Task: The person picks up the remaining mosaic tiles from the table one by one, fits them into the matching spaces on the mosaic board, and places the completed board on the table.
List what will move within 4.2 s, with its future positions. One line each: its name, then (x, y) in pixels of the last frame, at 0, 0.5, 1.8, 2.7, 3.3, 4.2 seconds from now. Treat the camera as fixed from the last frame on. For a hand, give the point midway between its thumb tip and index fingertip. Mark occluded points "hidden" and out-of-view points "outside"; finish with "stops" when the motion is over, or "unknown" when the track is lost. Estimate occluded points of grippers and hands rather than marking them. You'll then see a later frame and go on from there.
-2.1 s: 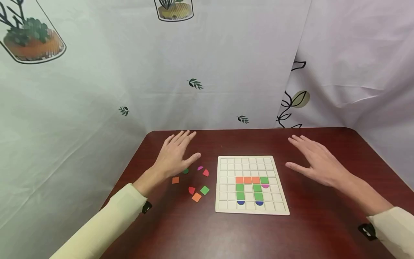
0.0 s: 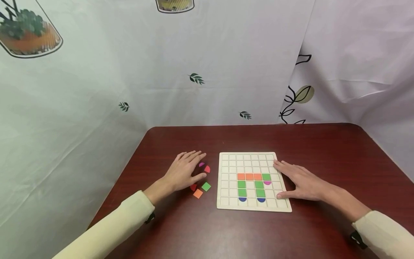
right hand: (274, 182) (274, 182) (274, 180) (274, 173) unknown

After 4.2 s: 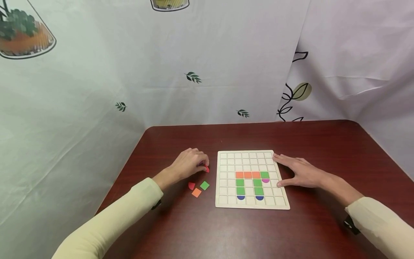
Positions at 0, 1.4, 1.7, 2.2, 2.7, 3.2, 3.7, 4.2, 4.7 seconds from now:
red quarter-circle tile: (207, 169) (230, 148) (243, 147) (257, 149) (264, 160) (265, 166) stops
left hand: (203, 170) (227, 147) (240, 146) (256, 149) (263, 160) (264, 166) (262, 167) stops

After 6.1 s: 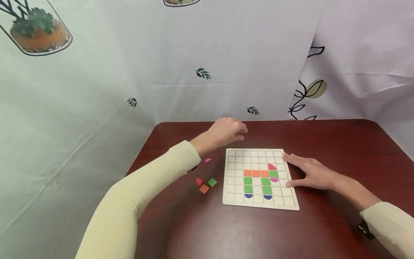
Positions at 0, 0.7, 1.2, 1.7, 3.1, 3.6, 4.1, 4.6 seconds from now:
left hand: (243, 136) (220, 137) (210, 142) (204, 147) (191, 156) stops

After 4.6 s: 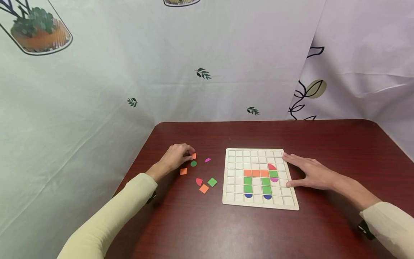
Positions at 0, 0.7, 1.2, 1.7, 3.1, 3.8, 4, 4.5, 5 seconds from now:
orange square tile: (193, 156) (193, 156) (193, 156) (193, 156) (199, 144) (218, 140) (224, 142) (240, 146) (251, 152)
left hand: (190, 157) (190, 157) (190, 157) (189, 158) (196, 146) (215, 141) (221, 142) (237, 146) (251, 152)

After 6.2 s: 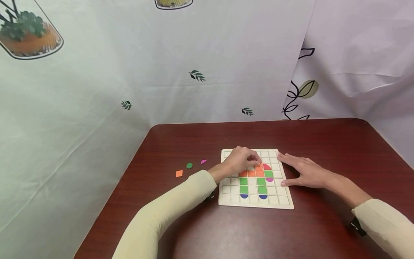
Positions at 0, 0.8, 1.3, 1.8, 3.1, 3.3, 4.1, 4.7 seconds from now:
left hand: (259, 165) (260, 167) (260, 167) (261, 169) (247, 148) (240, 146) (204, 143) (185, 151)

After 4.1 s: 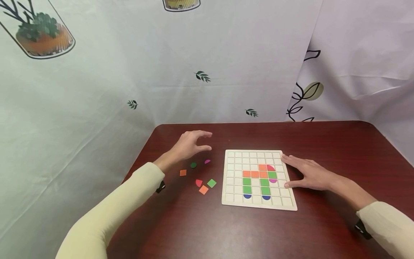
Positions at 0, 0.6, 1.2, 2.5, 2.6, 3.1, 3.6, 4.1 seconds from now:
left hand: (208, 143) (189, 151) (180, 162) (179, 173) stops

